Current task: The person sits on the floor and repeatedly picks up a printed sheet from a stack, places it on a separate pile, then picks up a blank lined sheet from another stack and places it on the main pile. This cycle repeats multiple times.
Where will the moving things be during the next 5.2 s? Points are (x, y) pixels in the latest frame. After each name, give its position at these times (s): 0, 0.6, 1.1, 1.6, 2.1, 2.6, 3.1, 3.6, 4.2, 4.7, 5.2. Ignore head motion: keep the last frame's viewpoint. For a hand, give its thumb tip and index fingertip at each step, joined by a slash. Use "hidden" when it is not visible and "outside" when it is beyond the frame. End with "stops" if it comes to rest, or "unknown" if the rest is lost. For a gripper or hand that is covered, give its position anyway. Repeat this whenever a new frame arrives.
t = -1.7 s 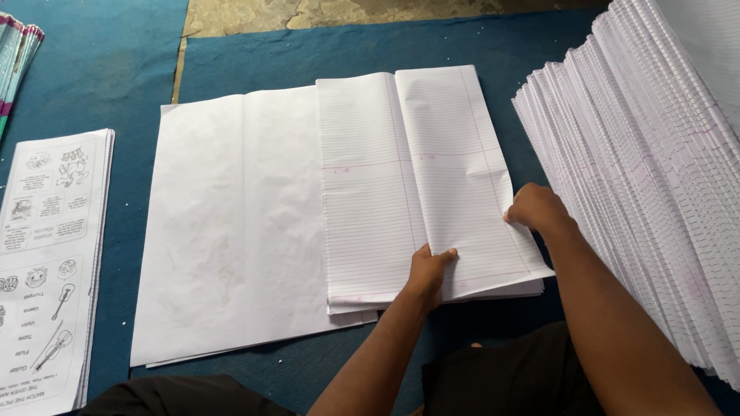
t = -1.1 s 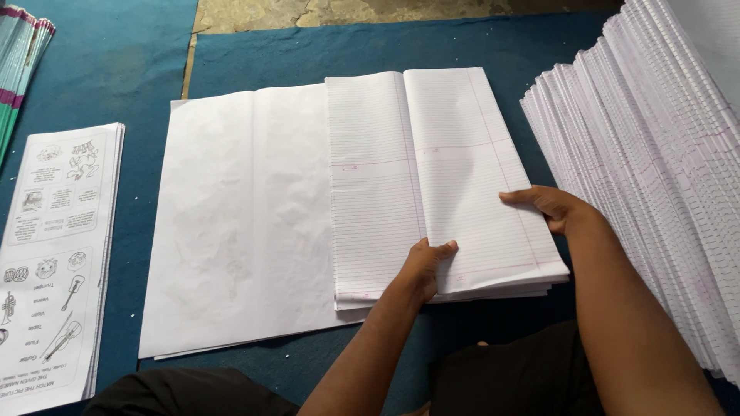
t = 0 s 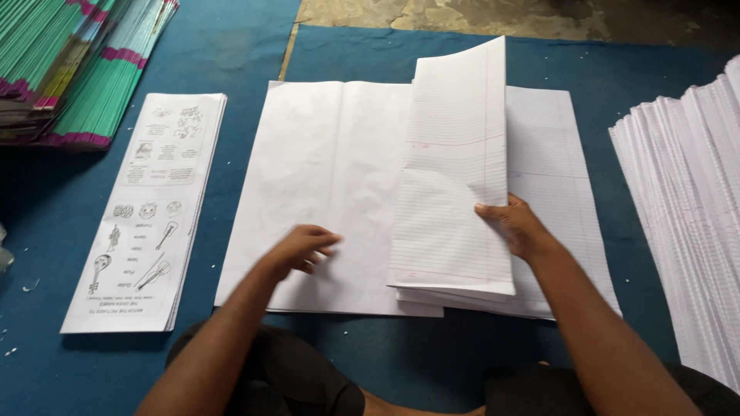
folded bundle of lined sheets: (456, 173) (396, 192) (393, 194) (395, 194) (396, 195) (396, 194) (397, 195) (397, 195) (396, 194) (392, 192) (389, 191)
printed picture sheet with blank back: (330, 194) (330, 194) (330, 194) (320, 196) (320, 195) (321, 194) (319, 194) (318, 195) (316, 194) (305, 197) (311, 194)
left hand: (341, 238)/(335, 244) (262, 236)/(234, 231) (251, 242)/(244, 246) (248, 241)/(245, 245) (241, 242)/(241, 234) (248, 247)/(238, 241) (265, 239)/(254, 246) (272, 239)/(248, 214) (259, 239)/(247, 239) (272, 214)/(267, 229) (289, 210)/(293, 223)
right hand: (475, 206)/(478, 198) (416, 226)/(421, 218) (416, 229)/(420, 222) (416, 230)/(421, 222) (415, 231)/(422, 222) (415, 230)/(422, 221) (415, 230)/(423, 222) (415, 230)/(423, 222) (415, 230)/(422, 222) (414, 228)/(420, 217) (411, 228)/(417, 217)

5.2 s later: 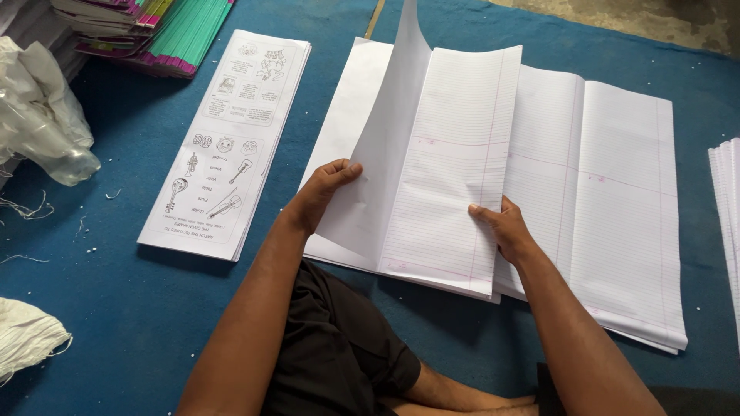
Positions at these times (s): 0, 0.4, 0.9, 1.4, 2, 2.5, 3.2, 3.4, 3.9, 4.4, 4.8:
folded bundle of lined sheets: (453, 168) (461, 171) (479, 191) hidden hidden hidden hidden hidden hidden hidden hidden
printed picture sheet with blank back: (387, 153) (408, 154) (451, 144) (458, 164) (453, 166) (456, 166) (453, 152) (453, 149) (455, 142) (453, 168) (455, 165)
left hand: (363, 164)/(361, 179) (392, 176)/(391, 188) (442, 195)/(433, 206) (464, 212)/(463, 227) (393, 194)/(395, 194) (422, 195)/(422, 198) (411, 177)/(418, 186) (409, 171)/(420, 180) (406, 162)/(423, 171) (417, 197)/(416, 200) (418, 196)/(418, 196)
right hand: (470, 208)/(476, 199) (468, 208)/(472, 201) (468, 208)/(474, 202) (489, 183)/(485, 193) (470, 207)/(472, 202) (474, 204)/(474, 200) (500, 176)/(481, 199) (504, 179)/(476, 198) (514, 174)/(490, 178) (477, 203)/(477, 210) (478, 202)/(481, 190)

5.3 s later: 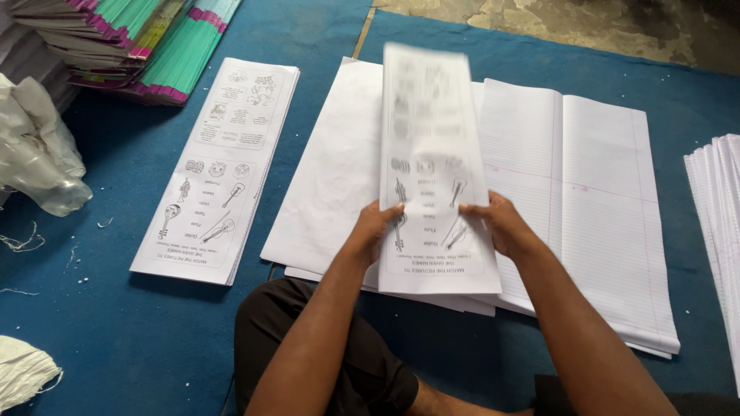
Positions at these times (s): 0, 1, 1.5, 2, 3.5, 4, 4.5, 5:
printed picture sheet with blank back: (432, 171) (446, 125) (452, 83) (452, 79) (375, 53) (255, 110) (229, 158) (229, 165)
left hand: (402, 205)/(406, 205) (396, 156)/(402, 157) (397, 102)/(404, 95) (390, 112)/(399, 113) (305, 95)/(307, 91) (185, 138)/(183, 135) (159, 184)/(158, 182) (164, 190)/(160, 183)
right hand: (461, 205)/(464, 197) (476, 189)/(476, 167) (485, 139)/(493, 118) (487, 115)/(496, 82) (393, 119)/(393, 106) (261, 160)/(263, 149) (221, 193)/(230, 184) (226, 193)/(255, 167)

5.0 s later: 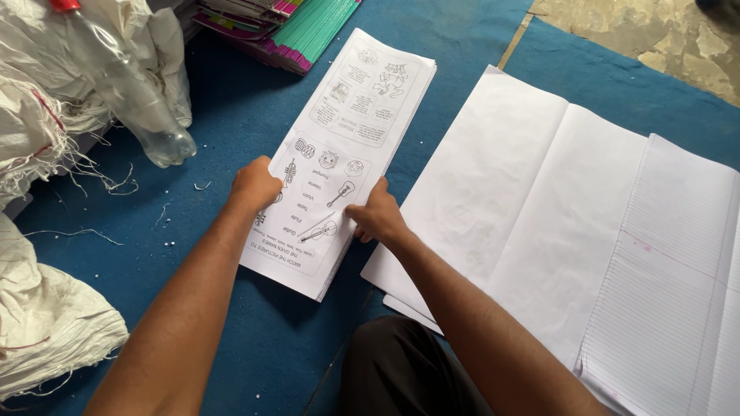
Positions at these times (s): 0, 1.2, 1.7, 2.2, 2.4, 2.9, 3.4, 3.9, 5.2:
large creased lined sheet: (688, 283) (688, 283) (688, 283) (688, 283) (688, 283) (715, 301) (712, 301) stops
left hand: (278, 183)/(273, 172) (299, 184)/(284, 154) (421, 226)/(387, 205) (410, 241)/(401, 236) (415, 245)/(400, 227) (588, 311)/(576, 304) (620, 372)/(605, 353) (609, 389)/(605, 362) (655, 365)/(633, 369)
right hand: (348, 208)/(381, 183) (384, 206)/(400, 187) (525, 253)/(530, 254) (592, 311)/(606, 294) (604, 326)/(616, 307) outside/(639, 405) outside/(643, 409) outside/(639, 412) (676, 397)/(678, 407)

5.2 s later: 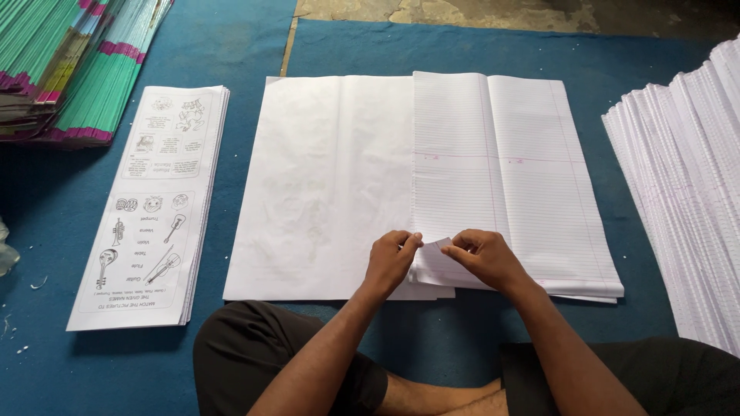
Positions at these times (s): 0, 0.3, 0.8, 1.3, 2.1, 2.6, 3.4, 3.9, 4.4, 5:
large creased lined sheet: (503, 179) (499, 178) (489, 180) (480, 183) (482, 185) (483, 182) (483, 184) (477, 181) stops
folded bundle of lined sheets: hidden hidden outside outside outside outside outside (637, 89) (560, 127) (568, 149)
left hand: (418, 235)/(418, 246) (426, 228)/(422, 254) (421, 239)/(419, 249) (416, 238)/(415, 250) (423, 239)/(422, 252) (423, 239)/(422, 251) (420, 237)/(419, 250) (415, 236)/(413, 248) (411, 236)/(408, 249) (408, 237)/(403, 250)
right hand: (443, 250)/(453, 257) (441, 256)/(451, 259) (505, 212)/(519, 213) (694, 140)/(701, 137) outside outside (734, 155)/outside (615, 98)/(620, 88) (559, 146)/(579, 137) (567, 172)/(572, 165)

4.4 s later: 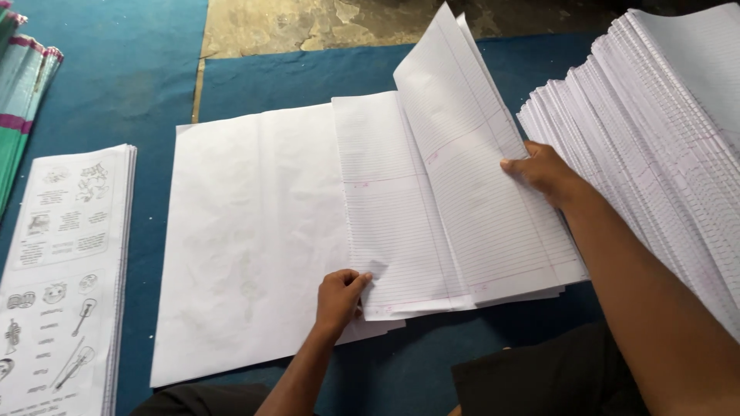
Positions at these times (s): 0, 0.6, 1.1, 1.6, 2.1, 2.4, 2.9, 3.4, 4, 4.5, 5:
large creased lined sheet: (428, 196) (435, 199) (434, 198) (436, 197) (438, 198) (438, 199) (438, 200) (438, 200) (418, 196) (478, 189) (484, 187)
folded bundle of lined sheets: (486, 168) (501, 180) (503, 182) (505, 185) (503, 189) (503, 191) (503, 193) (500, 195) (510, 199) (510, 199) hidden
left hand: (370, 274)/(369, 288) (367, 276)/(364, 290) (366, 276)/(365, 290) (367, 276)/(365, 289) (367, 277)/(365, 290) (367, 276)/(365, 289) (367, 277)/(366, 288) (367, 277)/(365, 291) (433, 248)/(435, 260) (528, 247)/(528, 247) (461, 279)/(447, 269)
right hand: (500, 160)/(519, 147) (514, 182)/(518, 173) (513, 187)/(517, 176) (516, 190)/(519, 180) (518, 194)/(520, 188) (520, 196)/(522, 189) (517, 196)/(520, 188) (516, 198)/(518, 193) (492, 179)/(508, 194) (526, 210)/(531, 208) (548, 222)/(551, 229)

